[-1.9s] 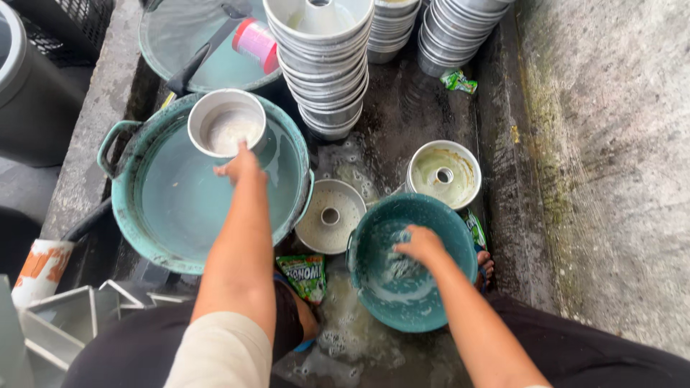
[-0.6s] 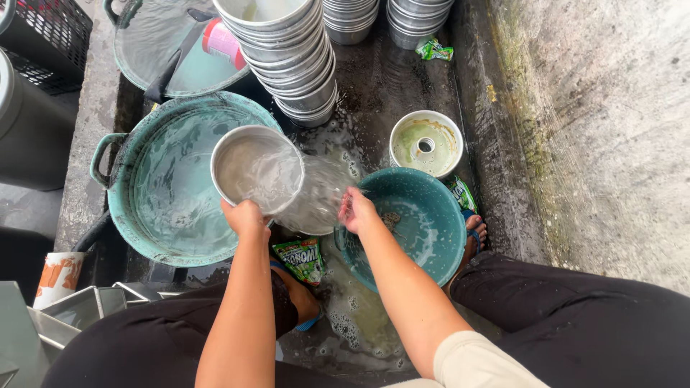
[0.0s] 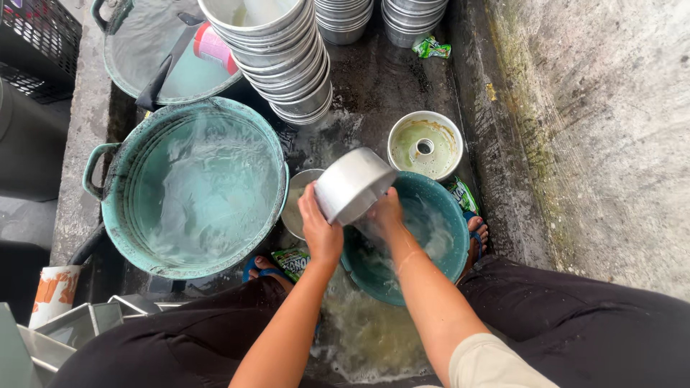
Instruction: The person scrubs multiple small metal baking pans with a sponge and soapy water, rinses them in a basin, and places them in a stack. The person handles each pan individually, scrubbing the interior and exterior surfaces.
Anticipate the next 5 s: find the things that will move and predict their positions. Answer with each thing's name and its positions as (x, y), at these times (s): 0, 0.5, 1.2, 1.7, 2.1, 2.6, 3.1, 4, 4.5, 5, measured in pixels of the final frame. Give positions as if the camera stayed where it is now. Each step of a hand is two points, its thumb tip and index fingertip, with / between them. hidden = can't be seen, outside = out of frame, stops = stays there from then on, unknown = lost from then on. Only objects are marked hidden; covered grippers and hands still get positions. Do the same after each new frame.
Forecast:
plain round metal pan: (354, 186) (350, 185) (338, 177) (325, 154) (316, 129) (305, 132) (211, 188) (271, 160) (330, 184) (370, 196)
small teal plastic basin: (408, 239) (408, 239) (408, 239) (398, 253) (395, 248) (405, 226) (413, 232) (408, 229) stops
blue-green mesh scrubber: (390, 226) (391, 232) hidden hidden hidden hidden (376, 253) stops
left hand: (328, 213)/(312, 181) (329, 216)/(315, 183) (321, 206)/(300, 180) (308, 175)/(286, 151) (298, 150)/(275, 120) (291, 159)/(264, 134) (224, 209)/(197, 186) (250, 185)/(242, 163) (289, 199)/(280, 156) (337, 215)/(355, 180)
right hand: (370, 195)/(372, 186) (387, 227)/(391, 237) (365, 251)/(386, 229) (368, 283)/(369, 264) (403, 230)/(403, 224) (404, 201)/(414, 193) (383, 272)/(375, 255) (354, 185)/(349, 195) (366, 197)/(361, 204) (370, 196)/(363, 196)

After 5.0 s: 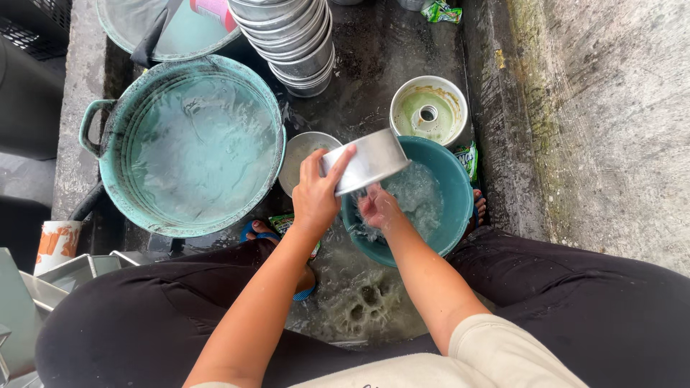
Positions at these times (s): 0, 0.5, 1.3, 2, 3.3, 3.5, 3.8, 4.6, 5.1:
plain round metal pan: (364, 162) (233, 119) (168, 173) stops
green soap packet: (285, 224) (285, 224) (314, 244) (330, 207) (377, 226) (379, 228) (377, 224) (315, 235) (303, 234)
blue-green mesh scrubber: (369, 228) (372, 210) (361, 202) (361, 202) (361, 202) (361, 202) (361, 202) (374, 218) (377, 228)
left hand: (334, 185)/(352, 150) (244, 168)/(194, 152) (313, 238)/(318, 220) (331, 204)/(316, 196) (386, 238)/(378, 225) (383, 232)/(377, 225) (383, 233)/(380, 226) (309, 239)/(308, 235) (342, 231)/(333, 227)
right hand: (369, 170)/(362, 169) (382, 238)/(369, 213) (403, 226)/(406, 195) (340, 197)/(348, 200) (368, 210)/(366, 222) (370, 214)/(368, 223) (373, 212)/(371, 217) (379, 221)/(374, 217) (390, 233)/(390, 223)

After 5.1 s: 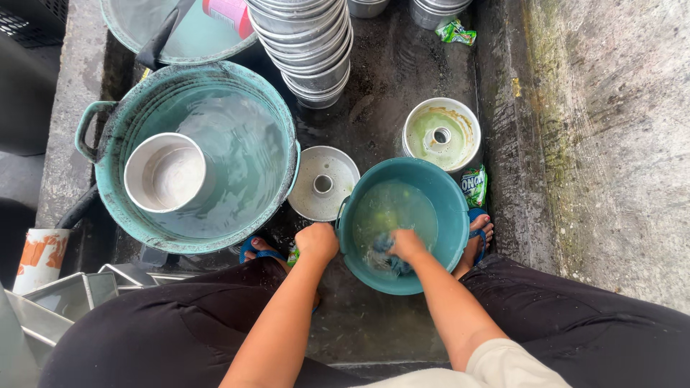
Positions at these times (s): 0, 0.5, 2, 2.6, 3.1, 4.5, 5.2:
blue-green mesh scrubber: (386, 250) (409, 220) (398, 224) (408, 216) (400, 219) (393, 238) (393, 238)
metal tube cake pan: (442, 135) (442, 135) (442, 135) (442, 135) (444, 140) (423, 122) (421, 122)
left hand: (337, 241)/(328, 237) (379, 244)/(372, 222) (372, 248)/(370, 232) (373, 245)/(372, 231) (413, 151)/(400, 129) (384, 128)/(376, 114) (384, 128)/(400, 128)
right hand: (385, 245)/(385, 235) (389, 196)/(393, 193) (410, 229)/(409, 229) (407, 224)/(414, 215) (405, 219)/(402, 218) (454, 127)/(463, 122) (450, 121)/(453, 110)

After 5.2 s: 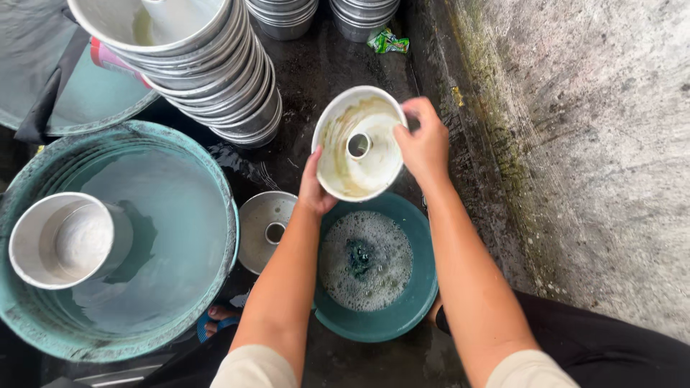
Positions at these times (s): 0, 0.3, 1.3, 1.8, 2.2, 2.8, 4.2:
blue-green mesh scrubber: (359, 258) (356, 249) (365, 266) (362, 219) (345, 195) (307, 215) (363, 194)
metal tube cake pan: (359, 143) (333, 180) (347, 190) (317, 173) (326, 171) (326, 178) (339, 169)
left hand: (327, 148)/(346, 143) (304, 177)/(292, 158) (351, 235)/(320, 170) (319, 198)/(277, 160) (306, 188)/(279, 154) (297, 183)/(284, 152) (299, 178)/(287, 153)
right hand: (392, 131)/(392, 119) (359, 235)/(358, 218) (372, 263)/(375, 249) (344, 200)/(336, 209) (312, 199)/(307, 188) (322, 223)/(312, 210) (310, 184)/(303, 182)

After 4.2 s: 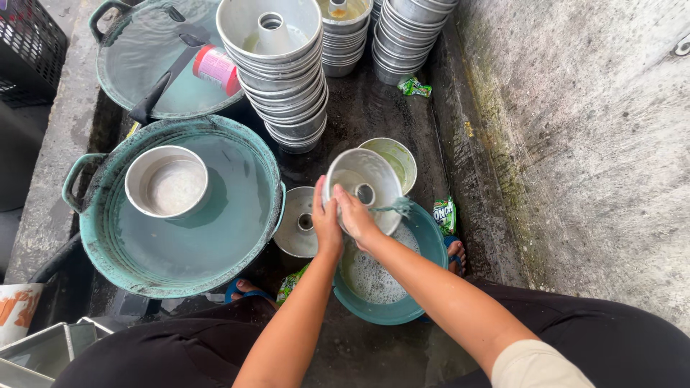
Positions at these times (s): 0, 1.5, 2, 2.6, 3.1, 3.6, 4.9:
blue-green mesh scrubber: (386, 208) (367, 203) (361, 191) (365, 194) (360, 200) (341, 220) (332, 226)
metal tube cake pan: (363, 193) (371, 181) (341, 166) (355, 185) (361, 183) (360, 192) (355, 196)
left hand: (332, 191)/(324, 170) (335, 175)/(333, 157) (307, 171)/(294, 153) (330, 182)/(317, 162) (348, 190)/(322, 168) (333, 187)/(324, 162) (332, 197)/(321, 165)
right hand: (339, 199)/(331, 199) (358, 182)/(360, 183) (374, 214)/(377, 203) (361, 173)/(367, 175) (351, 191)/(351, 190) (342, 205)/(339, 205) (337, 231)/(333, 212)

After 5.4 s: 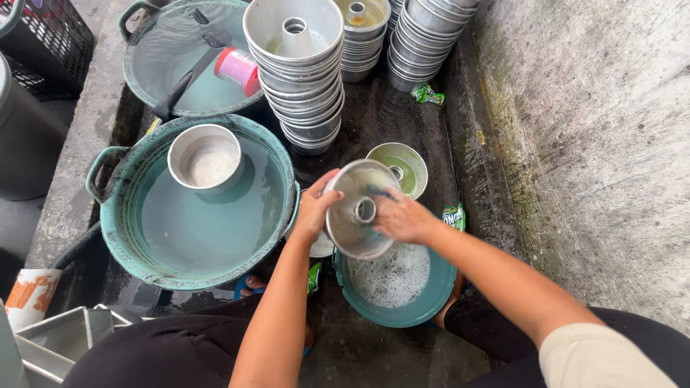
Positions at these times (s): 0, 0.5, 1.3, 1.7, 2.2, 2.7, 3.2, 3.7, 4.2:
blue-green mesh scrubber: (377, 224) (375, 213) (372, 197) (342, 216) (355, 230) (365, 225) (375, 221) (385, 217) (355, 169)
metal tube cake pan: (363, 209) (379, 204) (356, 178) (368, 201) (371, 203) (372, 212) (366, 196) (381, 182) (380, 187)
left hand: (344, 199)/(344, 174) (363, 207)/(352, 174) (353, 194)/(326, 163) (338, 196)/(335, 170) (353, 206)/(350, 172) (368, 204)/(359, 178) (375, 204)/(361, 171) (379, 202)/(365, 163) (340, 188)/(338, 161)
right hand: (375, 226)/(361, 208) (357, 215)/(355, 209) (369, 187)/(363, 190) (346, 216)/(335, 207) (358, 219)/(358, 199) (362, 211)/(362, 193) (365, 197)/(369, 183) (374, 200)/(369, 203) (347, 188)/(338, 181)

